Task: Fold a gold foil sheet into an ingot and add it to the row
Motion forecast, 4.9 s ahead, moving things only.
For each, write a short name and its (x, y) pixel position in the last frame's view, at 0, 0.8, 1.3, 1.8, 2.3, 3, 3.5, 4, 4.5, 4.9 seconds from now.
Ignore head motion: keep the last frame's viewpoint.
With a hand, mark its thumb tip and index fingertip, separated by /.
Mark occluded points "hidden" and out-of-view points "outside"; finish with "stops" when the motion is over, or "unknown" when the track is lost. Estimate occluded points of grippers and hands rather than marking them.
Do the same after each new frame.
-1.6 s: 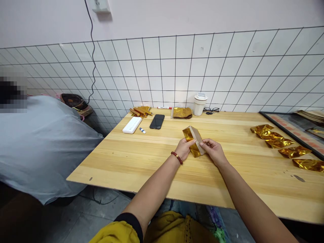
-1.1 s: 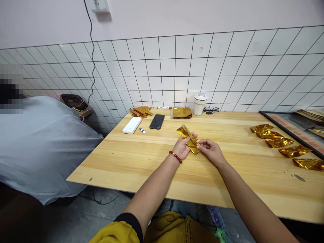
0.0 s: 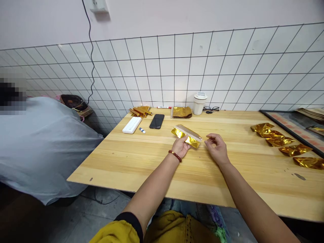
gold foil paper sheet: (187, 136) (193, 133) (192, 146) (196, 130) (195, 130) (196, 136) (196, 138) (195, 139) (197, 133) (201, 138)
left hand: (189, 135)/(188, 132) (200, 144)/(198, 139) (194, 141)/(194, 140) (200, 142)/(196, 138) (198, 140)/(195, 139) (196, 139)/(195, 134) (197, 139)/(196, 136) (194, 136)/(193, 134) (199, 143)/(198, 140) (193, 140)/(191, 134)
right hand: (205, 141)/(206, 137) (200, 144)/(201, 142) (205, 146)/(204, 147) (202, 141)/(202, 139) (207, 137)/(206, 138) (202, 143)/(199, 142) (200, 144)/(199, 136) (202, 142)/(204, 134) (201, 142)/(202, 138) (207, 140)/(210, 137)

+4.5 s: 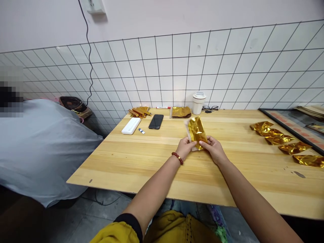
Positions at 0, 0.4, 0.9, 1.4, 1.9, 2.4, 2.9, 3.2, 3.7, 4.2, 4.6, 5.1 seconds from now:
gold foil paper sheet: (196, 133) (200, 138) (198, 141) (201, 138) (199, 143) (201, 145) (200, 146) (199, 144) (199, 138) (197, 142) (196, 144) (195, 144)
left hand: (198, 143)/(197, 140) (192, 140)/(190, 134) (191, 138)/(185, 129) (193, 139)/(189, 132) (194, 138)/(192, 138) (192, 138)/(191, 135) (186, 135)/(187, 134) (190, 136)/(186, 133) (191, 137)/(186, 130) (188, 146)/(191, 142) (188, 141)/(188, 137) (188, 145)/(186, 139)
right hand: (200, 142)/(201, 138) (206, 139)/(209, 136) (203, 140)/(207, 134) (208, 137)/(210, 135) (207, 139)/(206, 135) (207, 141)/(205, 137) (213, 141)/(211, 138) (212, 140)/(208, 135) (208, 139)/(210, 136) (203, 148)/(202, 144) (205, 143)/(204, 142) (202, 146)/(205, 140)

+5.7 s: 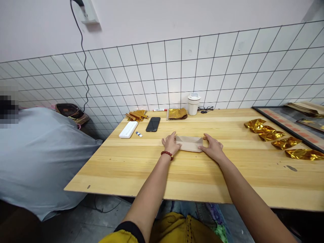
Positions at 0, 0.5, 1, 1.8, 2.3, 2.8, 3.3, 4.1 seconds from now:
gold foil paper sheet: (190, 144) (190, 146) (191, 147) (193, 141) (195, 142) (194, 143) (194, 142) (194, 137)
left hand: (181, 145)/(178, 133) (180, 143)/(181, 145) (182, 144)/(181, 144) (184, 139)/(183, 138) unknown
right hand: (199, 146)/(202, 134) (198, 144)/(200, 145) (199, 145)/(201, 145) (201, 139)/(200, 137) (203, 138)/(204, 136) (201, 139)/(201, 135) (202, 139)/(203, 139) (201, 143)/(200, 136)

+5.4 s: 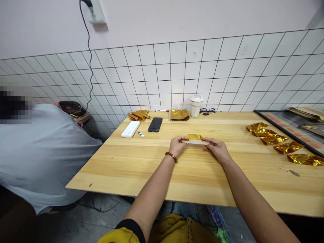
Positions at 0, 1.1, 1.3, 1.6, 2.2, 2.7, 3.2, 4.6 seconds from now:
gold foil paper sheet: (195, 140) (196, 142) (195, 144) (194, 145) (195, 146) (194, 146) (194, 145) (196, 140)
left hand: (190, 144)/(188, 139) (192, 144)/(192, 142) (191, 148)/(192, 146) (189, 148)/(190, 146) (190, 147)/(193, 147) (191, 147)/(188, 146) (188, 147)/(186, 144) (188, 136)/(188, 141)
right hand: (204, 144)/(202, 139) (203, 143)/(202, 141) (202, 148)/(199, 143) (200, 150)/(198, 147) (201, 148)/(198, 147) (200, 147)/(199, 147) (200, 146)/(201, 143) (204, 140)/(205, 140)

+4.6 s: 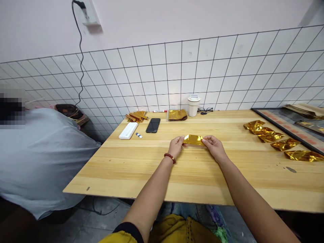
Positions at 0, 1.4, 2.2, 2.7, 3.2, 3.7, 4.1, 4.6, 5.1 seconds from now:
left hand: (186, 136)/(186, 141) (187, 139)/(185, 139) (189, 137)/(188, 139) (191, 138)/(189, 140) (184, 134)/(184, 136) (186, 139)/(187, 136) (190, 139)/(190, 136) (191, 137)/(191, 135) (192, 138)/(192, 133)
right hand: (202, 140)/(203, 140) (202, 139)/(202, 142) (200, 141)/(199, 138) (197, 143)/(195, 145) (200, 140)/(199, 141) (200, 139)/(200, 137) (200, 140)/(200, 136) stops

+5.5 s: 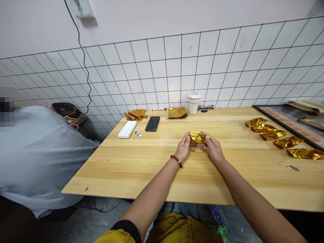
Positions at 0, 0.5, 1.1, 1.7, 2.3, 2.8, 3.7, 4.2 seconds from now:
gold foil paper sheet: (197, 139) (196, 139) (197, 139) (197, 138) (202, 137) (189, 135) (185, 127) (185, 127)
left hand: (190, 135)/(190, 131) (188, 134)/(188, 131) (189, 134)/(190, 131) (192, 138)/(191, 132) (183, 133)/(181, 130) (182, 133)/(185, 132) (177, 122)/(181, 125) (179, 122)/(180, 122)
right hand: (206, 136)/(200, 133) (204, 137)/(198, 134) (209, 134)/(203, 131) (205, 134)/(202, 141) (213, 131)/(208, 138) (202, 132)/(197, 138) (193, 125)/(188, 128) (193, 125)/(190, 128)

